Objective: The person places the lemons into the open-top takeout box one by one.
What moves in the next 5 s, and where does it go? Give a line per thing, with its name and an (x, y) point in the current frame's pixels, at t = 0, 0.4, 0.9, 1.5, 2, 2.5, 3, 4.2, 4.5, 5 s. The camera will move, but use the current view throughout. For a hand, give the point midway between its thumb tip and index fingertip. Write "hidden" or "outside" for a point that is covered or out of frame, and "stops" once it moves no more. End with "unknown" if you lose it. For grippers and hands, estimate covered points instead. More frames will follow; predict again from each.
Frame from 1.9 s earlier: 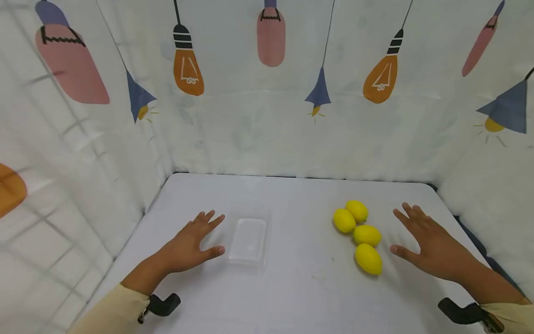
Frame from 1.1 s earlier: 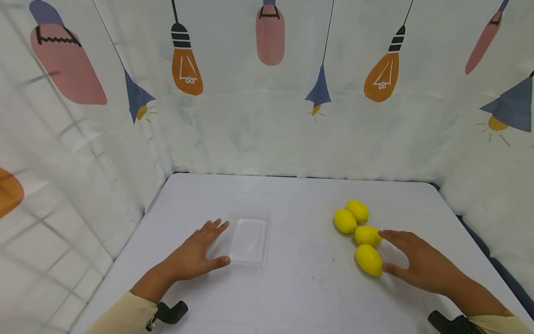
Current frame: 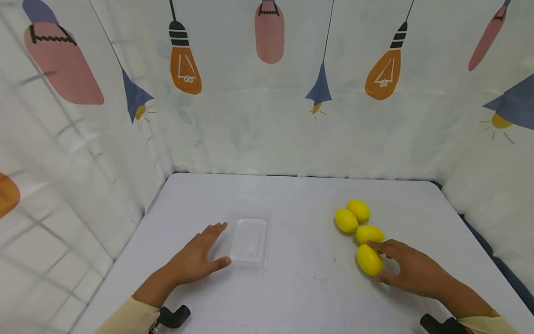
yellow lemon: (370, 260) (369, 259) (369, 260) (367, 259) (355, 248) (340, 241) (326, 238) (293, 233) (287, 233) (276, 233)
right hand: (366, 266) (365, 266) (364, 266) (361, 264) (348, 252) (333, 244) (319, 241) (284, 237) (277, 237) (265, 235)

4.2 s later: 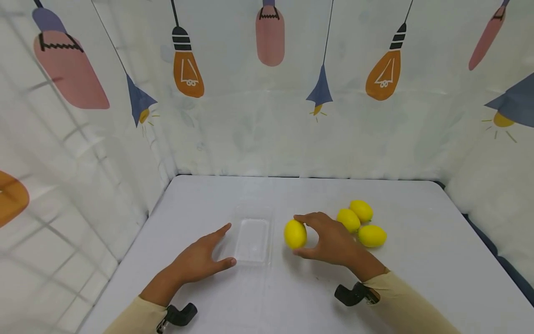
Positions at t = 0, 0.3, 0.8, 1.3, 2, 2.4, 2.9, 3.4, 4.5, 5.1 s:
yellow lemon: (295, 234) (289, 234) (278, 234) (268, 234) (256, 236) (250, 238) (245, 241) (243, 246) (246, 246) (240, 247)
right hand: (286, 238) (279, 237) (268, 236) (258, 237) (244, 238) (238, 240) (233, 243) (231, 246) stops

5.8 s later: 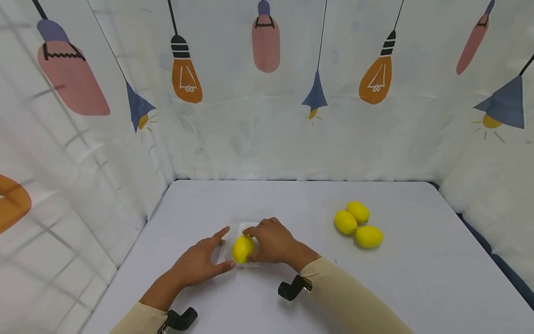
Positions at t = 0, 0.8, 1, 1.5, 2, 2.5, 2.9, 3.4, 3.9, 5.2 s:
right hand: (236, 250) (232, 250) (232, 250) (236, 250) (240, 250) (234, 250) (236, 250) (240, 250) (236, 249) (268, 235)

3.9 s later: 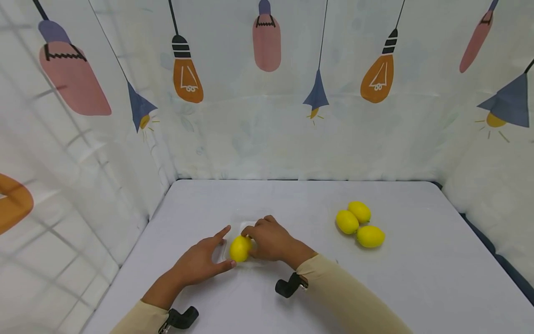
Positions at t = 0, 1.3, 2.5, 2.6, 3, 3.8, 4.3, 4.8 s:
right hand: (237, 248) (269, 234) (334, 226) (339, 227) (353, 230) (358, 236) (357, 239) (361, 240)

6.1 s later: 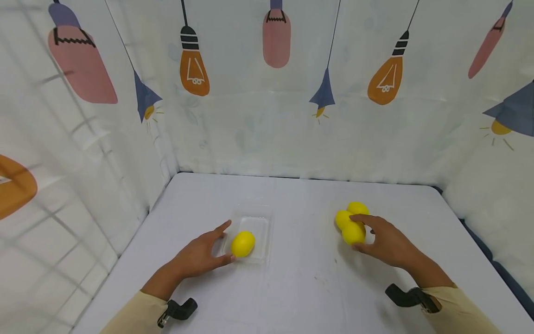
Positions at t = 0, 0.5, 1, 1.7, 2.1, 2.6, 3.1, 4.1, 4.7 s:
yellow lemon: (354, 233) (337, 228) (320, 227) (301, 226) (292, 227) (282, 229) (273, 232) (260, 238) (258, 241)
right hand: (345, 235) (327, 231) (311, 230) (290, 230) (282, 230) (271, 232) (261, 235) (246, 242) (243, 239)

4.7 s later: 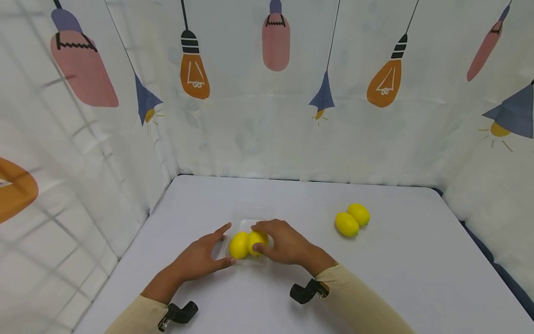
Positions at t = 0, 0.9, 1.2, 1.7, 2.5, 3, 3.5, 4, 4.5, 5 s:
yellow lemon: (239, 245) (239, 245) (239, 245) (239, 245) (239, 245) (239, 245) (239, 245) (239, 245) (243, 230) (241, 233)

